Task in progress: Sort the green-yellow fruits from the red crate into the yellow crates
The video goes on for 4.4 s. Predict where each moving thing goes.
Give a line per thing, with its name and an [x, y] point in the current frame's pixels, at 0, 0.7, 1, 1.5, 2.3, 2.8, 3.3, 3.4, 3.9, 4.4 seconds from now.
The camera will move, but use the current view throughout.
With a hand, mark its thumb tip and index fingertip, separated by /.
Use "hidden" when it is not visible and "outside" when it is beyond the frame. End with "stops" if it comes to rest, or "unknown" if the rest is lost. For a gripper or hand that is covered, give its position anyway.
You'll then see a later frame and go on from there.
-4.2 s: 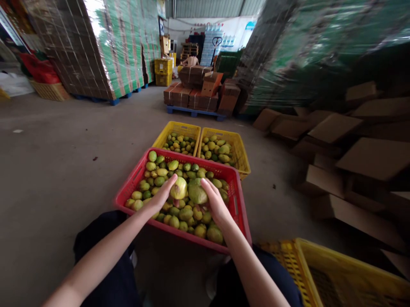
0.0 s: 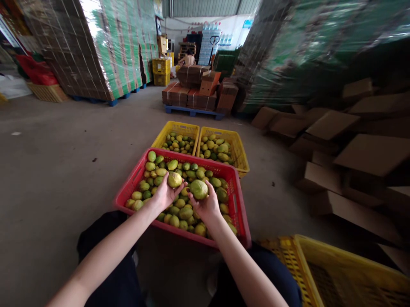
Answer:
small light green lemon: [174, 180] [180, 177] [179, 181] [177, 176] [174, 183] [173, 194] [171, 180] [173, 181] [185, 188] [192, 199]
large green-yellow lemon: [199, 189] [198, 181] [199, 183] [198, 181] [197, 187] [198, 198] [204, 187] [204, 189] [214, 188] [235, 197]
left hand: [169, 173]/[178, 174] [186, 183]/[181, 166] [186, 191]/[184, 173] [178, 179]/[180, 167] [172, 174]/[178, 174] [176, 177]/[177, 185] [171, 171]/[176, 165] [172, 172]/[176, 164] [187, 181]/[192, 181] [182, 190]/[189, 190]
right hand: [203, 181]/[199, 183] [189, 186]/[199, 174] [190, 188]/[203, 174] [195, 185]/[201, 173] [204, 177]/[197, 179] [201, 181]/[194, 187] [208, 174]/[199, 175] [208, 174]/[202, 175] [221, 178]/[217, 177] [239, 187]/[234, 183]

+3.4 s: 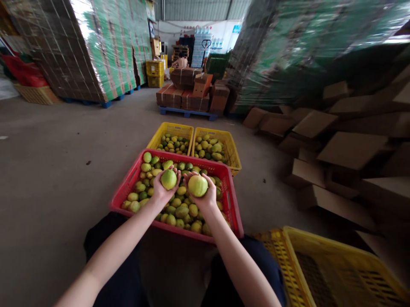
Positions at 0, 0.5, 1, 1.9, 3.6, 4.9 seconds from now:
small light green lemon: [168, 180] [180, 186] [187, 197] hidden hidden hidden
large green-yellow lemon: [198, 186] [208, 185] [228, 193] [208, 175] hidden hidden
long wrinkled yellow-green lemon: hidden hidden hidden hidden [221, 182] [191, 185]
left hand: [167, 171]/[171, 164] [182, 179]/[186, 180] [178, 188]/[184, 188] [158, 209]/[158, 203] [173, 194]/[175, 190] [170, 176]/[175, 176]
right hand: [201, 172]/[196, 173] [214, 176]/[210, 174] [230, 184]/[225, 179] [210, 169]/[204, 178] [232, 172]/[214, 175] [183, 188]/[188, 186]

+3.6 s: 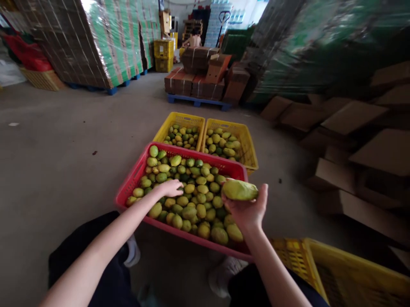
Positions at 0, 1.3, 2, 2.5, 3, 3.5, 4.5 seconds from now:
dark green lemon: hidden [179, 180] [190, 189] [188, 187] [189, 190] [192, 189] [179, 188]
long wrinkled yellow-green lemon: [240, 190] [204, 192] [211, 188] [209, 190] [207, 195] [211, 185] [205, 195]
left hand: [180, 193]/[182, 189] [178, 180]/[185, 179] [195, 199]/[192, 183] [193, 191]/[189, 184] [186, 179]/[195, 191] [197, 198]/[191, 181] [183, 178]/[183, 185]
right hand: [256, 180]/[232, 180] [194, 196]/[199, 192] [202, 192]/[208, 177] [200, 196]/[206, 186] [208, 179]/[202, 196] [205, 188]/[210, 176] [203, 187]/[202, 186]

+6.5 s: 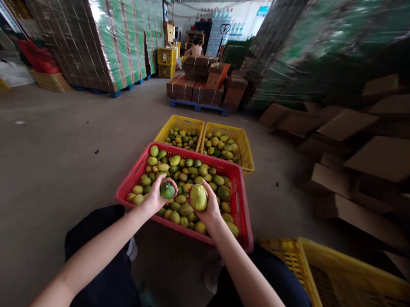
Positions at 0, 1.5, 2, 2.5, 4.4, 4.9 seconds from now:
dark green lemon: [167, 190] [172, 184] [169, 186] [169, 178] hidden hidden
long wrinkled yellow-green lemon: [199, 197] [191, 193] [196, 194] [204, 184] [217, 195] hidden
left hand: [166, 175]/[170, 183] [172, 173]/[175, 175] [171, 174]/[172, 178] [167, 168]/[176, 167] [165, 161]/[168, 161] [168, 201]/[169, 194]
right hand: [200, 179]/[196, 185] [187, 193]/[192, 182] [197, 178]/[194, 183] [207, 176]/[199, 169] [219, 185]/[215, 181] unknown

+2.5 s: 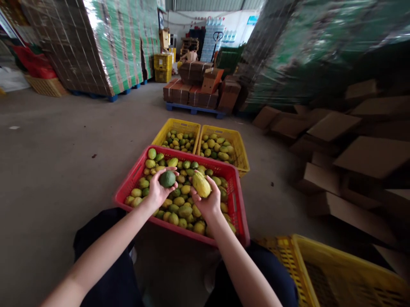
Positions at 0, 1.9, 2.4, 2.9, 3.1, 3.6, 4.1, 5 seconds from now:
long wrinkled yellow-green lemon: [201, 184] [213, 195] hidden hidden hidden hidden hidden hidden
smooth yellow lemon: hidden hidden hidden [185, 212] [185, 212] [185, 212] [195, 207] [203, 191]
left hand: [166, 170]/[173, 169] [163, 163]/[166, 163] [166, 202]/[167, 196] [163, 198]/[161, 195] [164, 184]/[165, 181] [169, 173]/[166, 171] [173, 174]/[174, 176] [167, 170]/[164, 166]
right hand: [204, 177]/[196, 170] [216, 185]/[212, 182] unknown

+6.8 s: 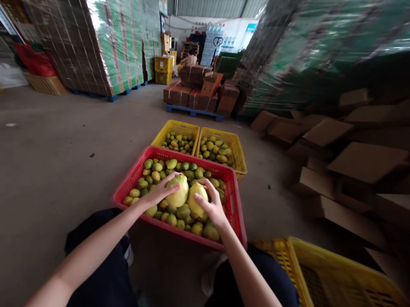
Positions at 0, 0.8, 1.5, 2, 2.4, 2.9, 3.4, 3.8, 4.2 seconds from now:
smooth yellow lemon: [198, 199] [195, 193] [188, 184] [184, 175] [182, 167] [185, 172] [185, 173] [183, 174] [183, 178]
large ridged yellow-green lemon: [177, 190] [174, 187] [180, 189] [181, 188] [209, 180] [206, 180] [204, 183] [202, 185] [205, 191]
left hand: [181, 187]/[183, 178] [175, 175]/[181, 184] [179, 179]/[186, 179] [181, 180]/[184, 177] [190, 176]/[184, 164] [195, 187]/[190, 169] [194, 188]/[189, 170] [193, 190]/[189, 170] [192, 192]/[187, 174]
right hand: [189, 196]/[196, 185] [196, 180]/[196, 185] [173, 191]/[184, 180] [169, 197]/[185, 176] [198, 186]/[211, 171] [200, 185]/[211, 172] [194, 187]/[206, 172] [192, 190]/[203, 173] [194, 197]/[208, 178]

